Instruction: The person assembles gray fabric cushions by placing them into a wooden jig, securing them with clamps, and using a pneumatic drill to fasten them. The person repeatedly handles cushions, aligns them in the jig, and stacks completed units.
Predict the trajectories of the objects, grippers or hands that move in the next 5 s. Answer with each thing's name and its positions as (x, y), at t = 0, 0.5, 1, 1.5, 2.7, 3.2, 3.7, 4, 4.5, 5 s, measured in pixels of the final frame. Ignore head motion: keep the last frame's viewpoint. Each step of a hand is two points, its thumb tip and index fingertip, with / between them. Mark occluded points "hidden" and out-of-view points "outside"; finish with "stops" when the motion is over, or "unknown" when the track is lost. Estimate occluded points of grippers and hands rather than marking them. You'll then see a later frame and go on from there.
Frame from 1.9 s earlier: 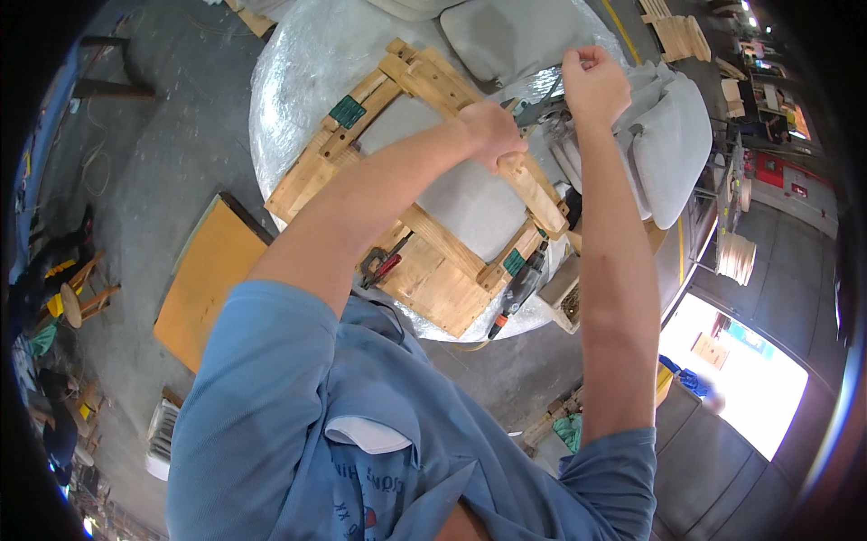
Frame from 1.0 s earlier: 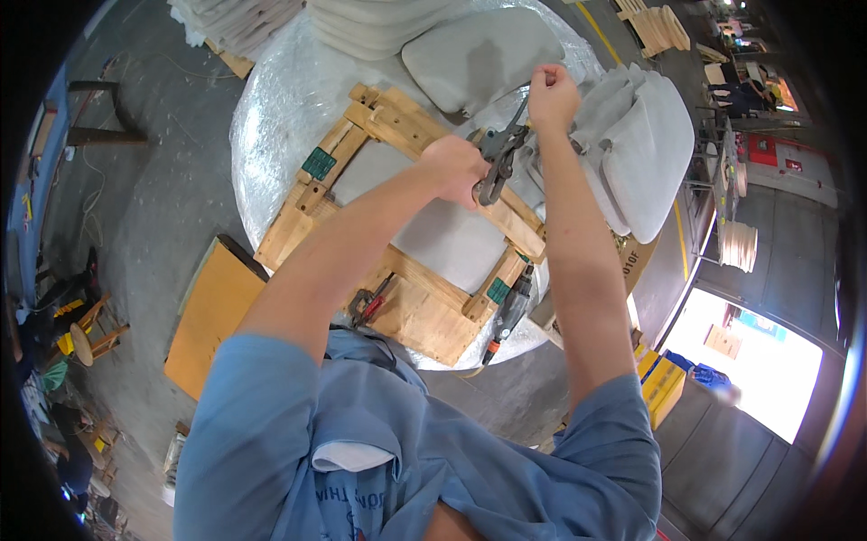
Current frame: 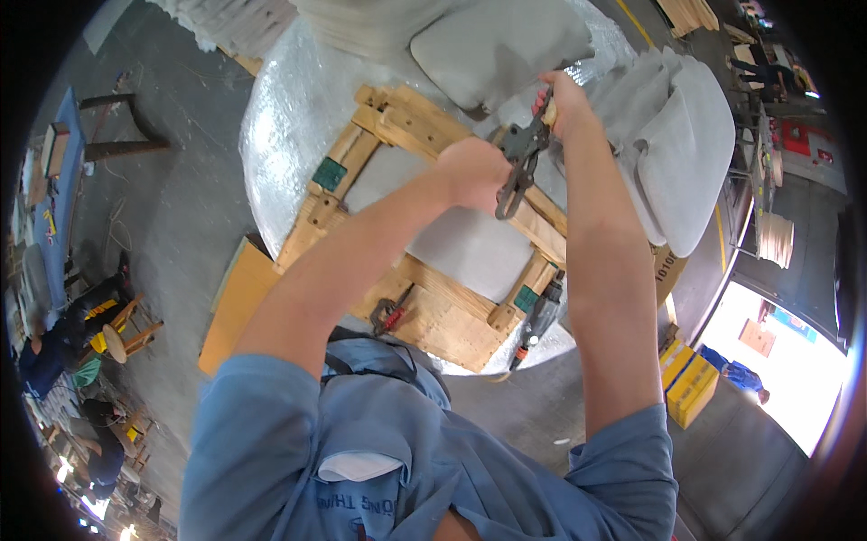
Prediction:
left hand: (495, 208)/(487, 190) (500, 210)/(491, 186) (349, 115)/(333, 120) (349, 127)/(347, 134) (353, 126)/(346, 134) (358, 118)/(350, 126) (379, 131)/(365, 127) (365, 172)/(356, 148) (360, 168)/(356, 138) (371, 172)/(366, 148)
right hand: (539, 74)/(544, 87) (546, 84)/(543, 94) (537, 268)/(552, 264) (538, 273)/(548, 273) (545, 266)/(551, 271) (547, 262)/(554, 267) (408, 287)/(410, 285) (428, 269)/(426, 267) stops

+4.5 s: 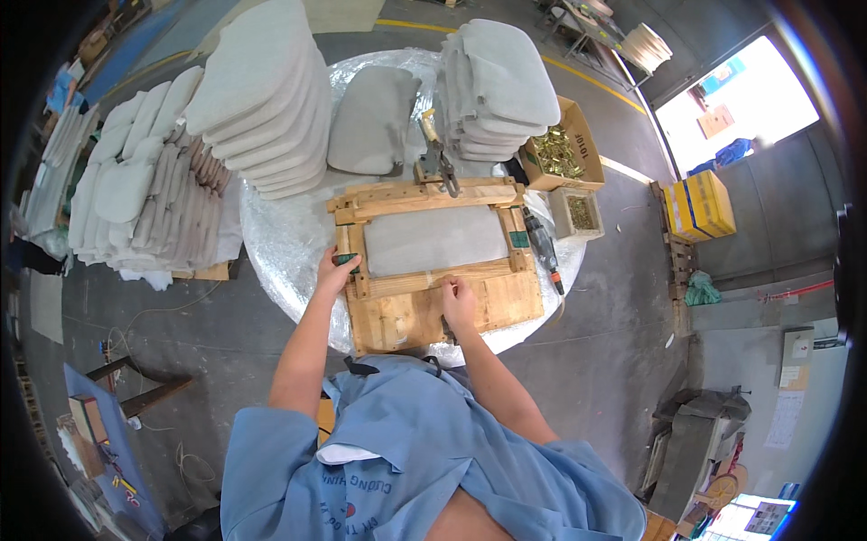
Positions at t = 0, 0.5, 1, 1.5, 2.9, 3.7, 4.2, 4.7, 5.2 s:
pneumatic drill: (542, 246) (542, 246) (542, 246) (539, 240) (415, 349) (567, 315) (637, 262) (632, 245) (634, 268)
left hand: (360, 256)/(341, 245) (369, 254)/(352, 246) (351, 280)/(344, 269) (347, 284)/(342, 274) (396, 315)/(394, 305) (483, 323)/(481, 329) (415, 347)/(413, 353) (419, 328)/(421, 333) (491, 235)/(504, 248)
right hand: (447, 282)/(447, 283) (451, 283)/(450, 281) (552, 263)/(563, 257) (540, 261)/(556, 245) (450, 348)/(449, 318) (552, 314)/(545, 303) (613, 259)/(620, 259) (607, 241)/(618, 242) (620, 275)/(615, 258)

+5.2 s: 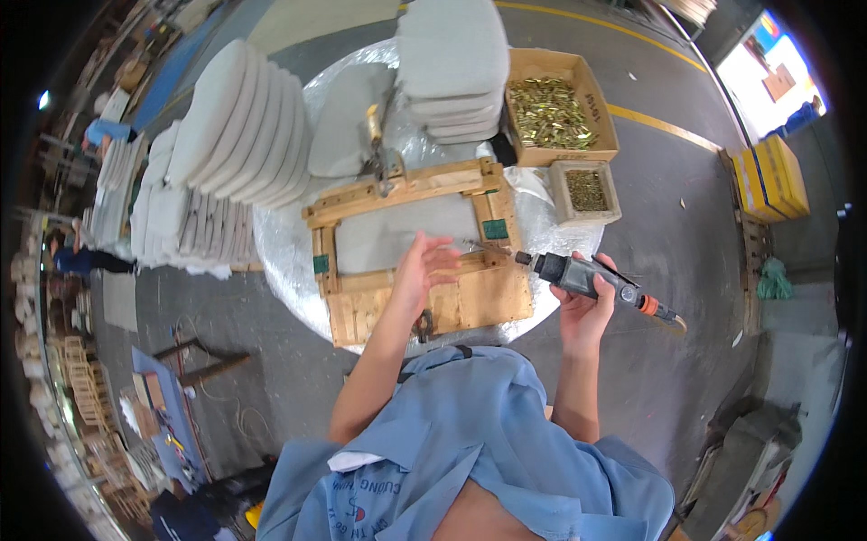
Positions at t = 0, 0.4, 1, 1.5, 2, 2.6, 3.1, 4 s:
pneumatic drill: (580, 276) (536, 294) (507, 290) (512, 294) (519, 288) (521, 277) (545, 229) (545, 278)
left hand: (421, 234)/(450, 245) (420, 265)/(427, 288) (375, 281)/(413, 272) (409, 294)/(417, 293) (417, 290)/(422, 290) (430, 264)/(436, 266) (448, 226)/(456, 230) (407, 277)/(427, 282)
right hand: (599, 277)/(600, 252) (551, 291)/(552, 262) (503, 291)/(514, 258) (510, 293)/(522, 262) (518, 284)/(527, 256) (508, 279)/(524, 250) (525, 226)/(545, 204) (549, 271)/(552, 255)

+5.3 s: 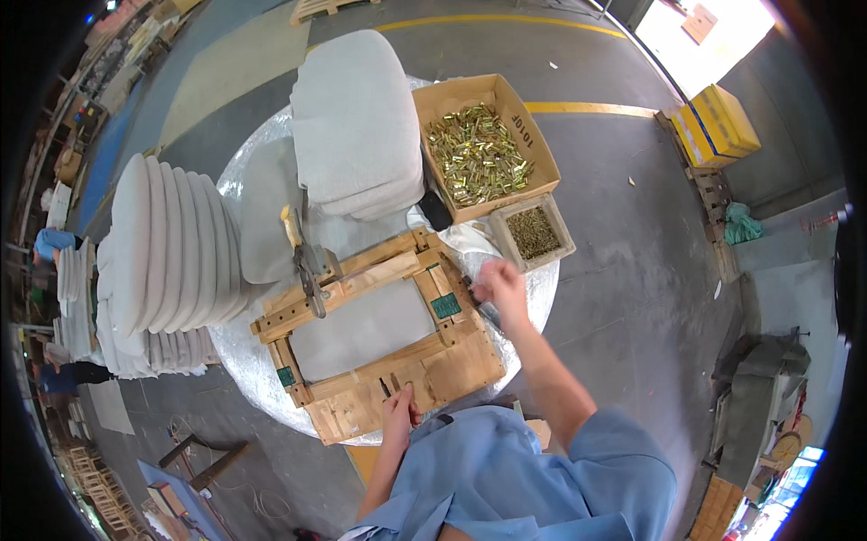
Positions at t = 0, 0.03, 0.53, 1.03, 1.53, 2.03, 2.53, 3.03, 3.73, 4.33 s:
handful of brass brackets: hidden hidden hidden (472, 199) (476, 189) (488, 178) (454, 357) (438, 356) stops
left hand: (408, 382)/(413, 404) (408, 383)/(413, 405) (406, 380)/(411, 402) (407, 380)/(412, 401) (402, 381)/(408, 401) (408, 383)/(414, 403) (478, 397)/(473, 390) (458, 378)/(457, 375) (461, 379)/(455, 380) (444, 383)/(436, 396)
right hand: (484, 276)/(483, 273) (488, 251)/(488, 247) (446, 178)/(462, 154) (456, 209)/(470, 179) (460, 188)/(474, 175) (471, 182)/(477, 177) (452, 346)/(455, 344) (440, 358)/(440, 347) (446, 351)/(439, 345) (472, 350)/(470, 335)

